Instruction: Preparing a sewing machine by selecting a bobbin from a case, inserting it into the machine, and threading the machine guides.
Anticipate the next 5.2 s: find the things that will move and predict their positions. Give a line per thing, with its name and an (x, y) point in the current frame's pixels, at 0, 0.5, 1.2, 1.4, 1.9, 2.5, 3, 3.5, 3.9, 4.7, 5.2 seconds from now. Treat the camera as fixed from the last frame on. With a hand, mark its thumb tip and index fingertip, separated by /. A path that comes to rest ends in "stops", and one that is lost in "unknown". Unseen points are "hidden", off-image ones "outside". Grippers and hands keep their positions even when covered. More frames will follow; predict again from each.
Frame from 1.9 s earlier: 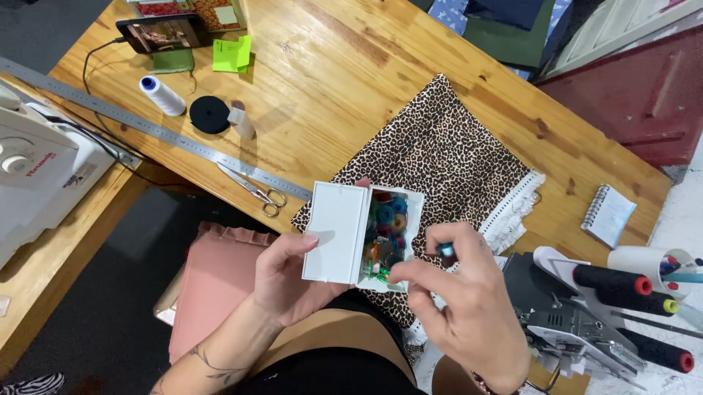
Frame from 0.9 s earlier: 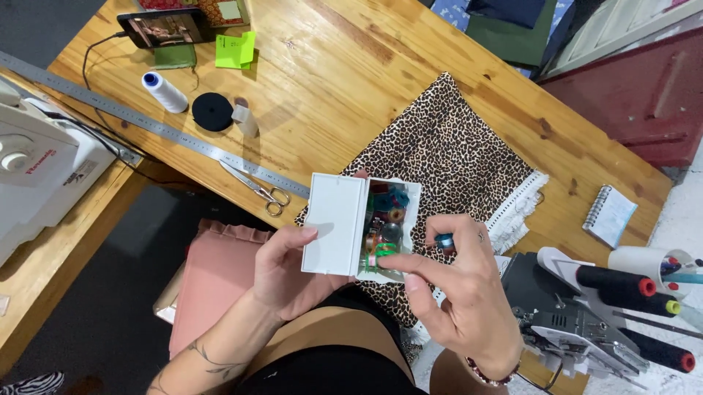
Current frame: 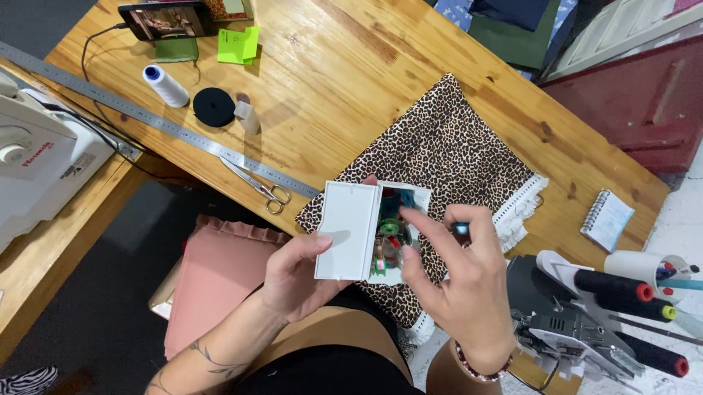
white plastic bobbin case: (372, 232) (376, 237) (384, 235) (381, 234) (379, 237) (378, 239) (383, 242) (385, 243) (393, 235) (387, 232) (385, 232)
blue bobbin: (460, 229) (471, 233) (460, 220) (463, 220) hidden hidden hidden hidden hidden (484, 226) (482, 220)
left hand: (330, 240)/(372, 224) (331, 240)/(379, 209) (343, 242)/(384, 232) (337, 237)/(380, 226) (331, 236)/(375, 223) (331, 236)/(376, 213) (338, 237)/(391, 190) (338, 235)/(396, 198) (347, 239)/(397, 207) (340, 228)/(385, 224) (341, 235)/(384, 231)
right hand: (408, 247)/(409, 212) (426, 241)/(416, 212) (408, 230)/(415, 216) (413, 223)/(416, 208) (438, 226)/(437, 222) (431, 228)/(435, 220) (436, 233)/(439, 227) (443, 239)/(451, 232) (440, 240)/(446, 228) (441, 238)/(423, 220) (444, 223)/(430, 200)

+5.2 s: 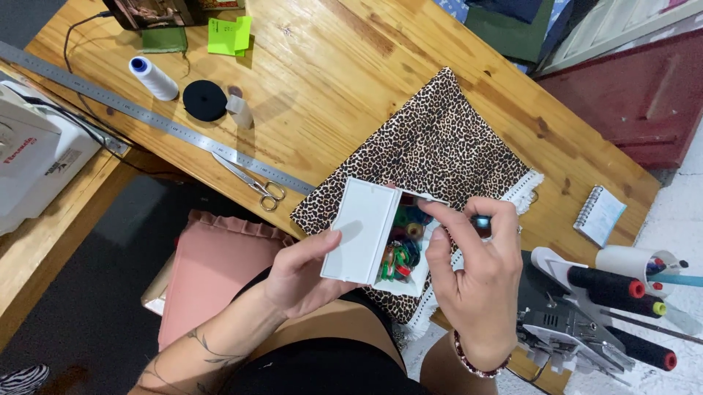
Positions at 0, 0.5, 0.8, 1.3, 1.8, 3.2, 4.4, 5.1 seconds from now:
white plastic bobbin case: (382, 235) (382, 235) (385, 237) (385, 237) (382, 239) (393, 245) (396, 256) (423, 276)
blue bobbin: (481, 224) (464, 218) (457, 216) (465, 236) (474, 260) (481, 249) (504, 266) (532, 324)
left hand: (338, 238)/(381, 233) (343, 246)/(378, 212) (344, 248)/(378, 212) (340, 246)/(379, 218) (332, 236)/(379, 228) (341, 243)/(386, 236) (346, 229)/(395, 235) (382, 236)/(418, 252)
right hand: (443, 226)/(429, 203) (413, 231)/(420, 210) (413, 234)/(420, 208) (417, 242)/(423, 226) (430, 282)/(414, 270) (451, 283)/(410, 252) (476, 286)/(440, 261) (485, 344)/(459, 304)

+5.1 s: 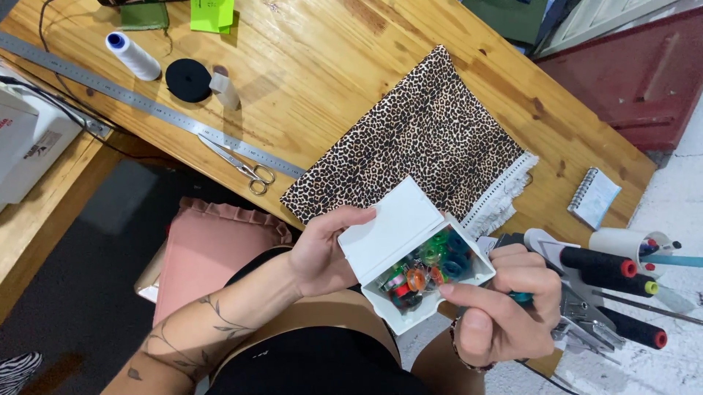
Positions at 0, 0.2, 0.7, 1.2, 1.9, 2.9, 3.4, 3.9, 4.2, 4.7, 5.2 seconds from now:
white plastic bobbin case: (413, 255) (408, 252) (386, 219) (387, 222) (342, 167) (356, 184) (343, 164) (287, 121) (275, 104) (269, 92) (255, 106)
blue bobbin: (521, 297) (474, 271) (396, 229) (390, 232) (350, 179) hidden hidden hidden hidden hidden hidden
left hand: (371, 214)/(407, 230) (367, 213)/(402, 222) (351, 194)/(390, 202) (343, 194)/(384, 205) (283, 145)/(339, 137) (359, 196)/(345, 145) (358, 188)/(329, 139) (296, 128)/(289, 139) (281, 115)/(268, 124) (265, 100)/(253, 115) (277, 124)/(252, 127)
right hand: (472, 318)/(448, 280) (488, 305)/(467, 275) (437, 255)/(409, 225) (474, 241)/(454, 209) (449, 183)/(444, 166) (406, 182)/(378, 154) (371, 157)/(370, 137) (351, 165)/(360, 147) (349, 176)/(355, 160) (342, 183)/(346, 171) (339, 184)/(343, 173)

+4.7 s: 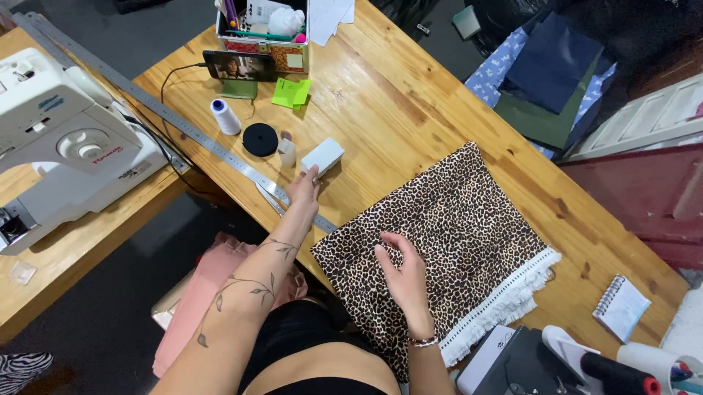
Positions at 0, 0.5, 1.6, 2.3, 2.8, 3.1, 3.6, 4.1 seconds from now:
white plastic bobbin case: (323, 158) (311, 168) stops
amber bobbin with black thread: (286, 135) (286, 135) hidden (277, 155) (291, 185) (367, 238) (471, 312) outside
left hand: (318, 164)/(304, 173) (323, 184)/(301, 183) (294, 150)/(276, 156) (292, 158)/(284, 149) (298, 190)/(297, 171) (371, 245)/(378, 225) (449, 318)/(451, 290) outside
right hand: (375, 245)/(379, 236) (372, 246)/(376, 237) (353, 243)/(358, 232) (357, 238)/(361, 230) (418, 254)/(428, 243) (410, 263)/(413, 257) (452, 309)/(471, 304) outside

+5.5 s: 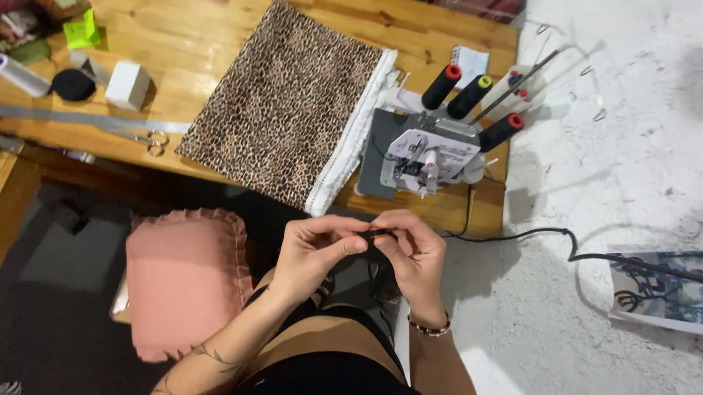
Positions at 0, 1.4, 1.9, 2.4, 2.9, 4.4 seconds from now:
amber bobbin with black thread: (375, 233) outside outside outside outside outside
left hand: (372, 243)/(367, 226) outside outside outside outside outside
right hand: (378, 232)/(377, 222) outside outside outside outside outside

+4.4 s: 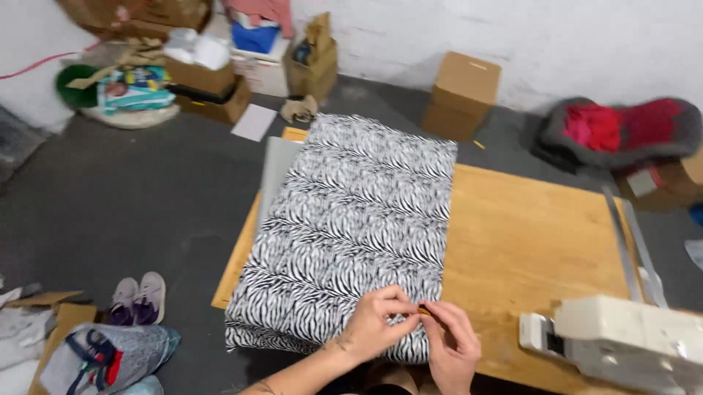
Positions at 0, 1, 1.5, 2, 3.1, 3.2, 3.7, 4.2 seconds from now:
amber bobbin with black thread: (423, 311) (409, 316) (411, 308) (410, 310) (409, 318) (417, 327) (436, 350) (433, 327)
left hand: (420, 316)/(424, 312) (411, 333)/(412, 307) (407, 313)/(411, 295) (405, 316)/(411, 297) (407, 327)/(408, 306) (417, 340)/(417, 318) (429, 366)/(433, 328) (430, 335)/(425, 311)
right hand: (422, 316)/(426, 305) (408, 329)/(410, 326) (427, 338)/(429, 328) (441, 343)/(439, 339) (436, 357)/(435, 353) (431, 362)/(430, 359) (446, 353)/(445, 349) (429, 338)/(429, 318)

